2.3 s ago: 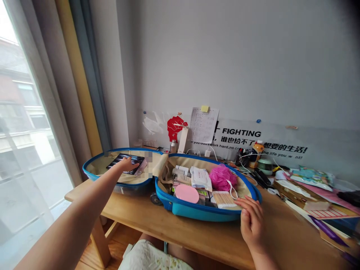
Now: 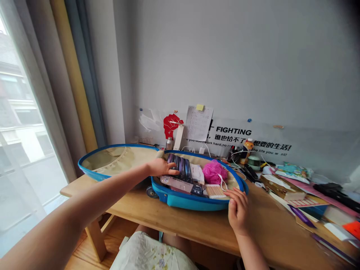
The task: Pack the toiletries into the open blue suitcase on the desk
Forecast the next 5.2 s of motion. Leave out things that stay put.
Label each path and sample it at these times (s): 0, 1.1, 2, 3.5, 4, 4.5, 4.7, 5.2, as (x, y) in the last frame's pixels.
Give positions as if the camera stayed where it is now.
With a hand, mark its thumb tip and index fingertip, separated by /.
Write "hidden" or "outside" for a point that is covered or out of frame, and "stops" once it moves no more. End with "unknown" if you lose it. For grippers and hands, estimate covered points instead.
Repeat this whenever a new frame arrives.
open blue suitcase: (159, 180) (159, 180) (159, 180) (193, 179) (197, 181) stops
pack of dark toothbrushes: (179, 171) (178, 169) (176, 174) (176, 174) (217, 183) (220, 165) (187, 151) (152, 164)
left hand: (166, 170)/(178, 174) (185, 184)/(180, 169) (121, 181)/(124, 175) (166, 188)/(171, 190) (134, 179)/(139, 173) (130, 179)/(134, 172) stops
right hand: (232, 200)/(224, 194) (232, 200)/(223, 193) (232, 199)/(224, 192) (230, 180)/(233, 181) (226, 181)/(232, 188) (235, 160)/(233, 162) (201, 146)/(199, 144) (157, 155)/(159, 151)

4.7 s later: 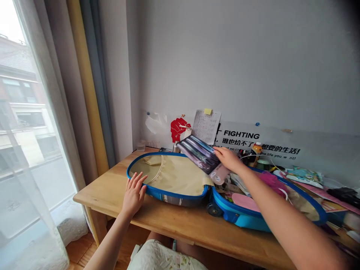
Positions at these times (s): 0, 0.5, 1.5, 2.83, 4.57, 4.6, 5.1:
pack of dark toothbrushes: (202, 156) (164, 167) (168, 166) stops
white soft packet: (238, 182) (238, 182) (238, 182) (228, 159) (151, 181) (151, 181) (156, 180)
right hand: (215, 151)/(211, 149) (168, 159)/(169, 155) (189, 156)/(191, 153) (227, 164)/(230, 156) (148, 188)/(147, 183) (148, 188)/(147, 183) (194, 155)/(194, 151)

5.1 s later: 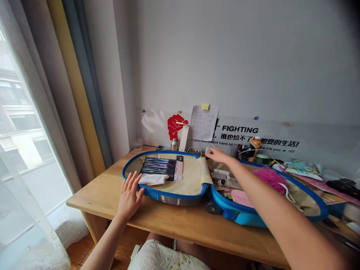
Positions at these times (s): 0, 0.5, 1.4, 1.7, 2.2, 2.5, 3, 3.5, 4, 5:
pink bath pouf: (271, 180) (217, 170) (143, 157) (135, 165) stops
red, white and blue toothpaste tube: (247, 181) (247, 181) (247, 181) (247, 181) (247, 181) (247, 181) (248, 181) (244, 173) (177, 160) (152, 176)

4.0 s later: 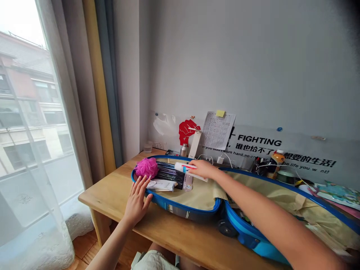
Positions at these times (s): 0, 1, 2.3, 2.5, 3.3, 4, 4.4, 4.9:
red, white and blue toothpaste tube: (189, 170) (161, 183) (166, 185) stops
beige cosmetic tube: (248, 203) (248, 203) (248, 203) (248, 203) (248, 203) (247, 202) (247, 203) (199, 166)
left hand: (149, 192)/(149, 178) (150, 192)/(150, 179) (152, 194)/(152, 192) (151, 194)/(153, 187) (150, 194)/(151, 183) stops
right hand: (188, 171)/(189, 167) (162, 186)/(164, 180) (171, 172)/(172, 167) (170, 172)/(172, 167) unknown

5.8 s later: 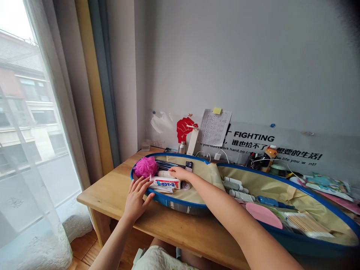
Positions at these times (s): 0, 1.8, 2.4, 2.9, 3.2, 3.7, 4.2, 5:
white tube: (242, 196) (242, 196) (240, 194) (234, 175) (182, 176) (159, 181) stops

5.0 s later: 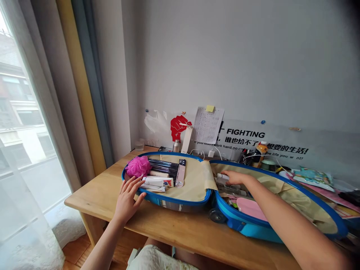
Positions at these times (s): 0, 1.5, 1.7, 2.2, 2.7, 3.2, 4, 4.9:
small white bottle: (224, 177) (163, 164) (160, 168) stops
small clear bottle: (222, 181) (222, 181) (222, 181) (222, 181) (222, 181) (223, 179) (176, 163) hidden
right hand: (220, 179)/(219, 175) (164, 167)/(166, 164) (160, 170)/(162, 167) (158, 171)/(160, 168) (198, 153)/(199, 153) (221, 180)/(222, 179) (178, 165)/(180, 163) unknown

